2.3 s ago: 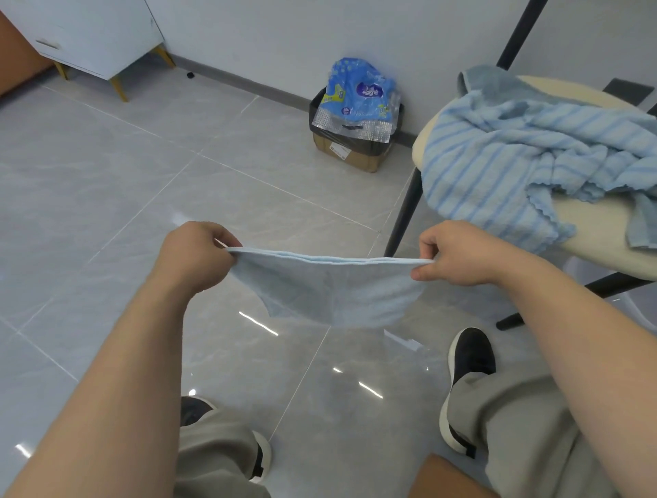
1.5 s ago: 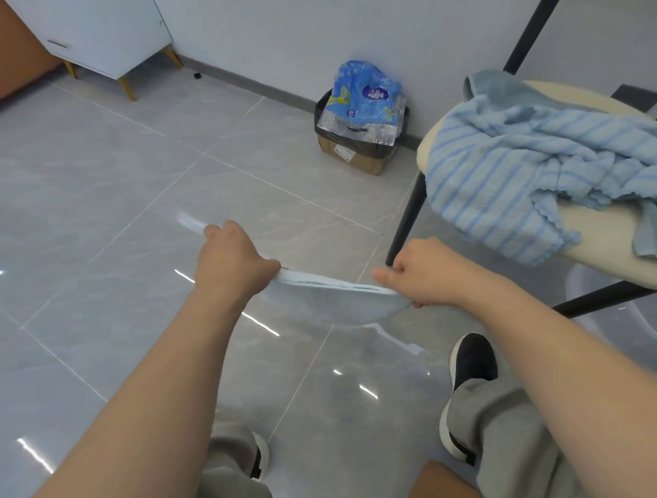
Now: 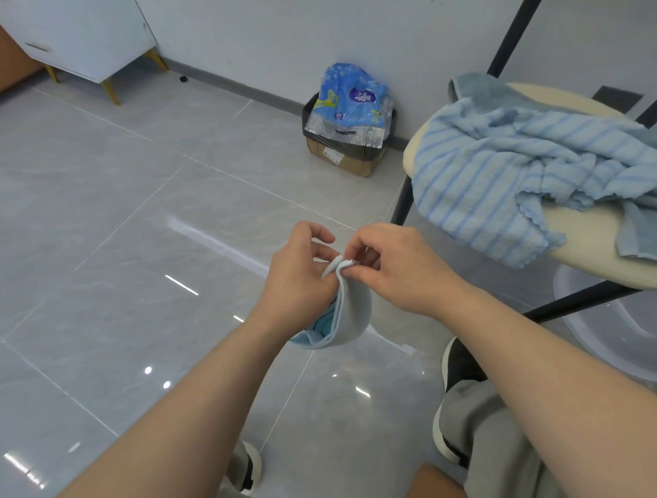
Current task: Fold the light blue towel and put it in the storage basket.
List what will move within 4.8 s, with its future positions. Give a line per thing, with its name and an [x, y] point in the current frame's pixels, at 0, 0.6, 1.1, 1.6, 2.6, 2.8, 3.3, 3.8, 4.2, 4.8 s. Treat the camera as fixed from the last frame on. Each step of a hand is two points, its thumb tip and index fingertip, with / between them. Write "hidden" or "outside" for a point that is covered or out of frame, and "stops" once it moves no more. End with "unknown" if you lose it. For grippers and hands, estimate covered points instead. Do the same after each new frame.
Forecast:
light blue towel: [347, 311] [353, 314] [339, 304] [346, 307] [360, 314] [362, 314] [306, 337] [286, 322] [279, 314] [242, 288]
left hand: [351, 265]/[331, 238] [345, 276]/[329, 244] [291, 311]/[291, 297] [275, 291]/[308, 293] [352, 292]/[345, 275] [359, 272]/[343, 277] [293, 279]/[312, 276] [230, 255]/[245, 257] [216, 249]/[232, 250] [113, 245]/[139, 236]
right hand: [340, 268]/[347, 261] [345, 270]/[334, 255] [359, 274]/[360, 269] [372, 270]/[364, 266] [356, 272]/[354, 269] [352, 276]/[355, 263] [357, 326]/[352, 317] [346, 372]/[340, 365] [331, 365]/[336, 331] [370, 312]/[369, 309]

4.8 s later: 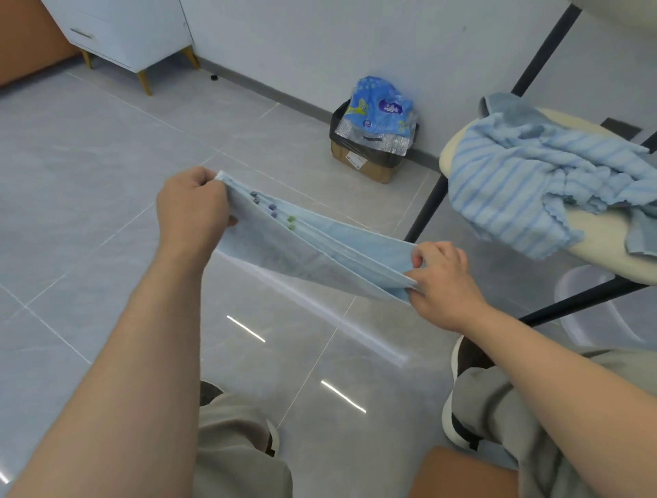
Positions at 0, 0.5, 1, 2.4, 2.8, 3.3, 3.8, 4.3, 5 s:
light blue towel: [308, 253] [325, 254] [333, 256] [366, 233] [348, 269] [355, 262] [369, 266] [375, 260] [391, 272]
left hand: [216, 198]/[232, 195] [214, 211]/[233, 198] [219, 212]/[236, 198] [259, 166]/[259, 175] [270, 192]/[267, 210] [280, 225]/[276, 225] [279, 217]/[270, 227] [294, 233]/[300, 222] [381, 267]/[385, 217]
right hand: [411, 288]/[409, 286] [431, 288]/[424, 281] [429, 285]/[432, 285] [487, 204]/[490, 194] [435, 245]/[422, 266] [443, 253]/[434, 250] [465, 237]/[465, 251] [470, 229]/[454, 226] [393, 263]/[390, 224]

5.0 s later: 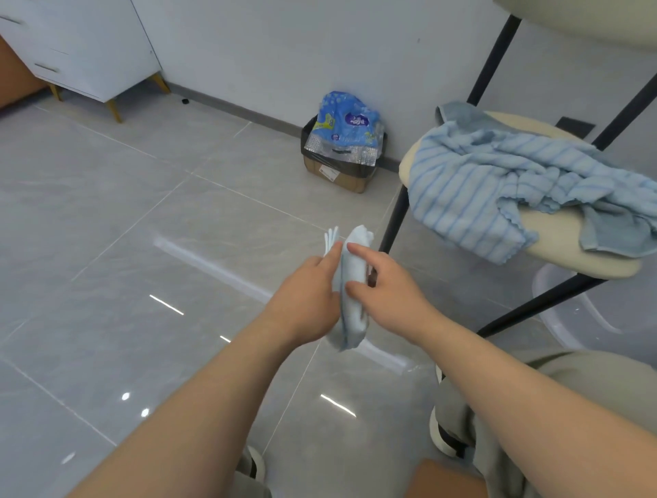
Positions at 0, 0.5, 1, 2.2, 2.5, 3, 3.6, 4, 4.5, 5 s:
light blue towel: [349, 290] [347, 293] [345, 296] [262, 284] outside outside outside outside outside outside
left hand: [339, 285]/[340, 234] [326, 272]/[337, 231] [345, 309]/[363, 251] [245, 302]/[243, 292] outside outside outside outside outside outside
right hand: [350, 280]/[346, 241] [363, 276]/[346, 252] [347, 290]/[361, 255] [300, 286]/[295, 283] outside outside outside outside outside outside

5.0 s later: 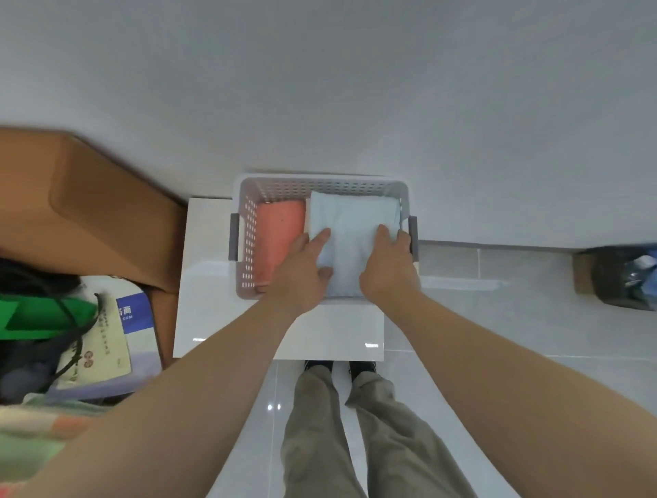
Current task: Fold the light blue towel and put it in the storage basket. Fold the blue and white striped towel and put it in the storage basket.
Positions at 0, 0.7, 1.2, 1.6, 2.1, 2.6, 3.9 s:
left hand: [329, 265]/[325, 226] [362, 300]/[374, 257] outside outside outside outside outside
right hand: [374, 272]/[382, 226] [453, 305]/[434, 266] outside outside outside outside outside

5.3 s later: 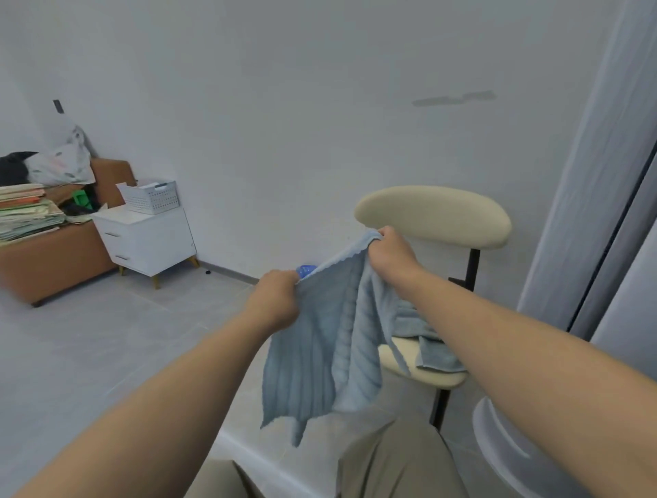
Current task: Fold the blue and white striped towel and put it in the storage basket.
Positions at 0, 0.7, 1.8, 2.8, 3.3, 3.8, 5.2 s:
blue and white striped towel: [328, 334] [330, 318] [362, 341] [325, 353] [336, 329] [361, 352] [330, 355]
left hand: [283, 300]/[292, 296] [253, 324]/[261, 308] [377, 319]/[356, 309] [247, 273]/[257, 272] [293, 315]/[263, 312] [296, 343]/[279, 340] [252, 295]/[245, 304]
right hand: [376, 240]/[372, 241] [402, 235]/[391, 237] [376, 248]/[379, 249] [412, 315]/[408, 318] [422, 269]/[415, 269] [420, 261]/[422, 258] [407, 304]/[410, 307]

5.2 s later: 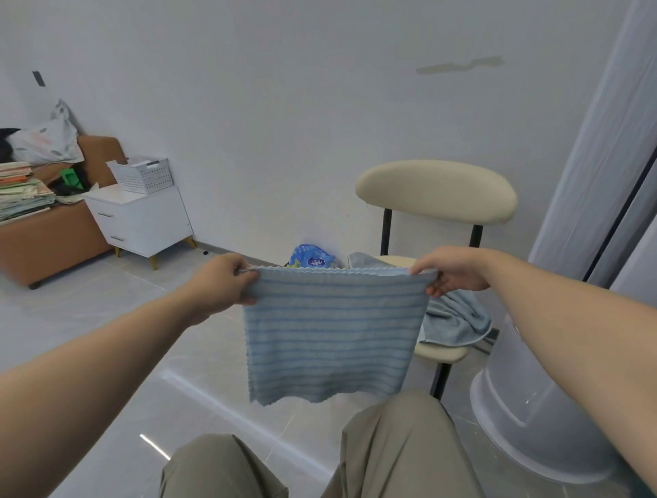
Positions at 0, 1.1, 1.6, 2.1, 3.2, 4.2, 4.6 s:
blue and white striped towel: [334, 331] [343, 307] [301, 342] [320, 348] [347, 305] [354, 297] [362, 279]
left hand: [255, 271]/[248, 280] [294, 235]/[286, 235] [324, 268]/[301, 237] [326, 276]/[298, 247] [278, 306]/[268, 316] [269, 240]/[272, 235] [273, 221]/[274, 227]
right hand: [413, 279]/[415, 281] [427, 300]/[424, 291] [304, 253]/[305, 250] [302, 262]/[305, 264] [413, 185]/[408, 194] [464, 221]/[460, 213] [453, 224]/[445, 211]

